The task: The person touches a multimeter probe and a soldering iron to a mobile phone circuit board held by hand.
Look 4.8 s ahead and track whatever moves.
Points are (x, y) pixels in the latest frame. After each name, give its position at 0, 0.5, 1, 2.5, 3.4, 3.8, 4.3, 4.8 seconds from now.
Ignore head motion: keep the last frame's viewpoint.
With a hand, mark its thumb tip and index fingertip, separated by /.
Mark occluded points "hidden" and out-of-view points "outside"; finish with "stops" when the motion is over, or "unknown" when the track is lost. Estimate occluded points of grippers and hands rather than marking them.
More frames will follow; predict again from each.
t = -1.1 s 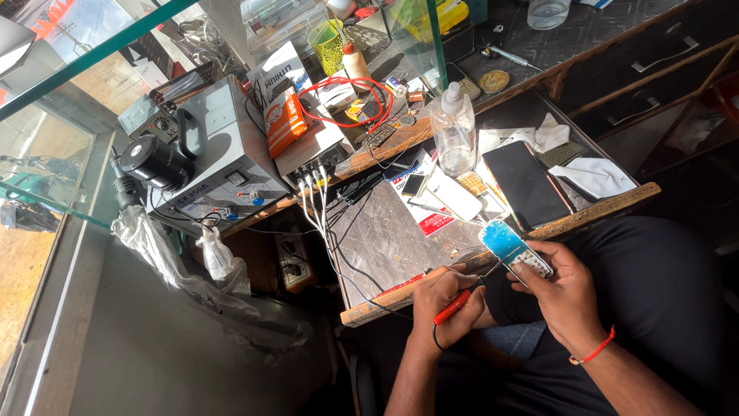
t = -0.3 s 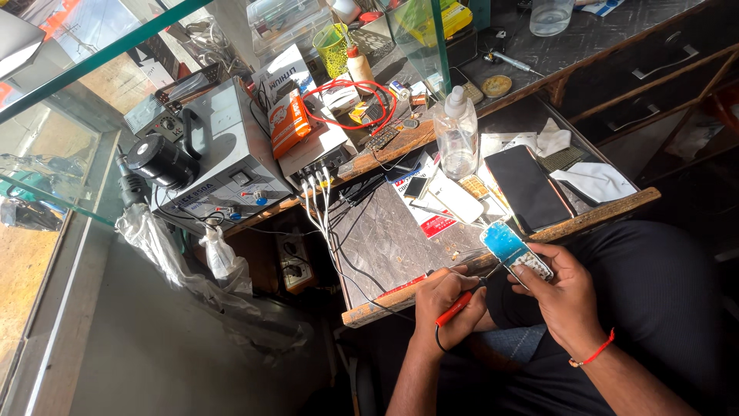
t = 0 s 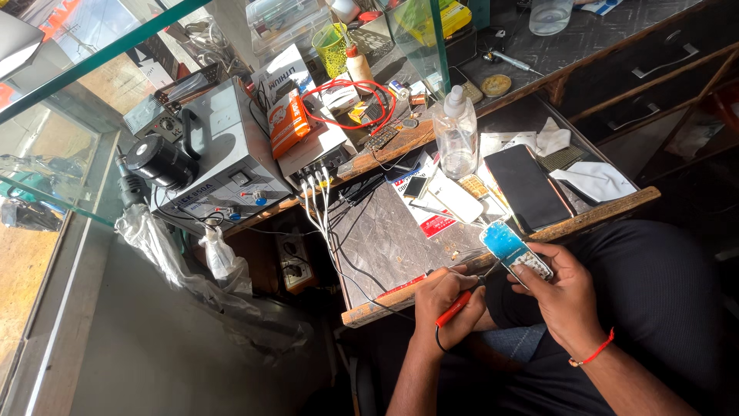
blue and white phone circuit board: (515, 252) (516, 251) (514, 252) (514, 253) (509, 264) (494, 250) (462, 248) (468, 250)
red-handled soldering iron: (460, 303) (459, 303) (427, 299) (141, 86) (162, 92) (171, 94) stops
clear plastic bottle with white cap: (456, 134) (456, 134) (456, 134) (456, 134) (456, 134) (456, 134) (456, 134) (480, 141)
left hand: (482, 291)/(470, 288) (483, 292)/(471, 287) (455, 286)/(446, 282) (158, 94)/(152, 94) (175, 92)/(172, 92) (344, 161)/(338, 136) (447, 258)/(430, 236) (491, 153)/(433, 94)
right hand: (519, 268)/(521, 249) (520, 268)/(522, 248) (518, 268)/(522, 245) (534, 266)/(528, 245) (531, 275)/(522, 252) (504, 278)/(502, 231) (468, 277)/(467, 230) (516, 183)/(516, 161)

